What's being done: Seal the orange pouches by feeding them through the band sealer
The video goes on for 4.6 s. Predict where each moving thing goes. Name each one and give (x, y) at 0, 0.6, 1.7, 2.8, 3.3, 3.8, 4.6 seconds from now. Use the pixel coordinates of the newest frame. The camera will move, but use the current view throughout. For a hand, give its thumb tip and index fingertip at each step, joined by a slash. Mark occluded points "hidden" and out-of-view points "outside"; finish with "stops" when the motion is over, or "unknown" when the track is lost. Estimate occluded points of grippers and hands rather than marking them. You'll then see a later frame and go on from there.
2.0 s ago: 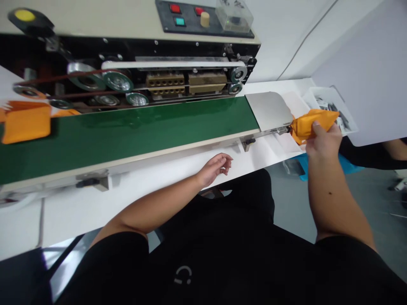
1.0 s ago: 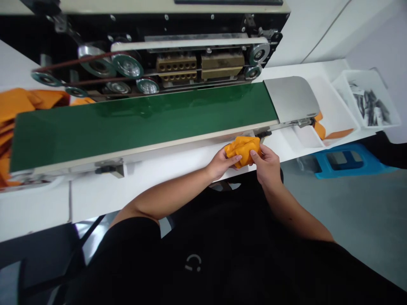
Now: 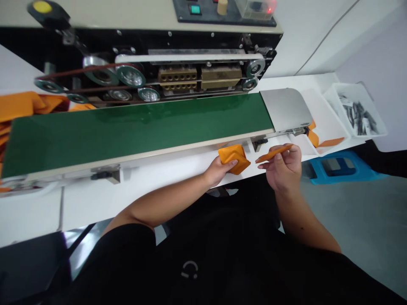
orange pouch: (273, 153) (289, 101) (235, 89) stops
orange pouch: hidden hidden hidden (250, 161) (300, 119) (278, 86) (241, 89)
right hand: (273, 154)/(281, 148) (290, 103)/(293, 103) (272, 100)/(272, 102) (257, 151)/(257, 157) (292, 127)/(299, 124) (285, 84)/(287, 89) (269, 98)/(271, 100)

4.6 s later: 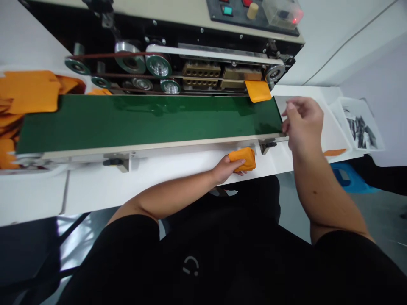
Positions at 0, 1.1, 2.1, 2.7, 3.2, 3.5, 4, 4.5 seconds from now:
orange pouch: hidden (254, 158) (271, 90) (239, 90) stops
orange pouch: hidden hidden hidden hidden hidden (247, 152) (297, 111) (289, 89)
left hand: (247, 160)/(247, 158) (252, 166)/(251, 160) (250, 164)/(248, 158) stops
right hand: (285, 102)/(286, 105) (257, 156)/(260, 151) (275, 99)/(276, 91) (253, 158)/(254, 148) (252, 159)/(255, 157) (251, 158)/(254, 152) (297, 118)/(307, 113) (293, 99)/(302, 90)

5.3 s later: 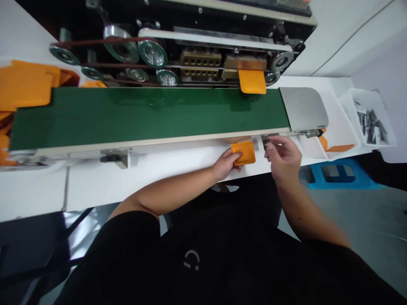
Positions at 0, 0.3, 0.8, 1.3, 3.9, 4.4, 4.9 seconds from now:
bunch of orange pouches: (244, 152) (245, 151) (289, 116) (291, 81) (98, 83) (98, 83) hidden
bunch of orange pouches: hidden hidden hidden hidden (325, 121) (334, 115) (329, 119)
right hand: (267, 144)/(268, 139) (253, 158)/(252, 150) (300, 120)/(304, 113) (303, 84)/(304, 83) (320, 123)/(329, 117) (328, 123)/(339, 120) (322, 124)/(326, 121)

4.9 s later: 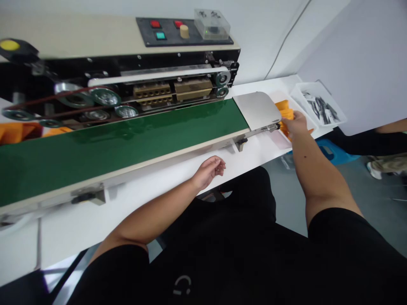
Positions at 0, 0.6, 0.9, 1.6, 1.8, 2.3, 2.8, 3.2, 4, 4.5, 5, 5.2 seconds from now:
bunch of orange pouches: (286, 114) (242, 147) (223, 157) (219, 159) (221, 159) (222, 159) (222, 160) (221, 160) (215, 158) (219, 158) stops
orange pouch: hidden hidden hidden (239, 152) (246, 128) (232, 95) (211, 97) (37, 135) stops
orange pouch: hidden hidden hidden hidden hidden hidden hidden hidden (235, 155) (248, 94) (224, 94) (213, 97)
left hand: (221, 160)/(222, 164) (216, 163)/(225, 156) (214, 165)/(221, 152) (219, 160)/(219, 156) stops
right hand: (282, 118)/(285, 115) (240, 154)/(249, 149) (222, 165)/(228, 157) (240, 152)/(243, 152) (252, 125)/(254, 129) (242, 100)/(246, 94) (220, 95)/(230, 92) (230, 158)/(236, 152) (238, 157)/(245, 153) (252, 96)/(255, 94) (230, 91)/(231, 91) (237, 105)/(239, 103)

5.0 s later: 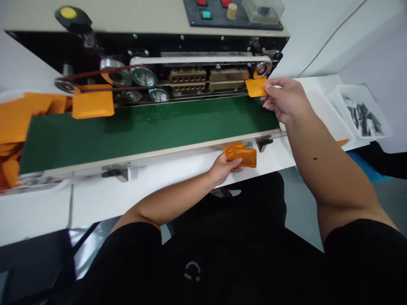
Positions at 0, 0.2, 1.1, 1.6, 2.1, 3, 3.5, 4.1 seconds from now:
orange pouch: (257, 87) (247, 89) (247, 89) (247, 89) (247, 89) hidden hidden hidden
orange pouch: hidden hidden hidden (276, 140) (284, 100) (268, 85) (242, 89) (242, 89)
right hand: (264, 84)/(265, 85) (273, 100)/(275, 98) (253, 160)/(254, 152) (276, 145)/(284, 133) (284, 103)/(292, 99) (269, 90)/(279, 88) (273, 115)/(278, 108) (251, 158)/(253, 154)

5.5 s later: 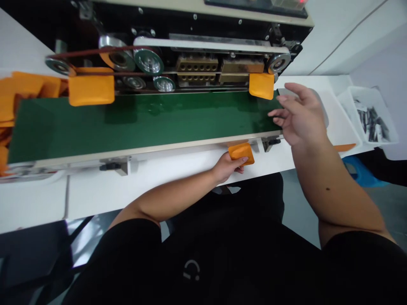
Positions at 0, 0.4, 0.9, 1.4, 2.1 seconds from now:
bunch of orange pouches: (241, 153) (243, 154) (242, 166) (242, 154) (300, 106)
right hand: (275, 98)/(285, 90) (269, 154)/(272, 149) (203, 134)/(192, 114) (255, 156)/(252, 156) (308, 112)/(316, 111)

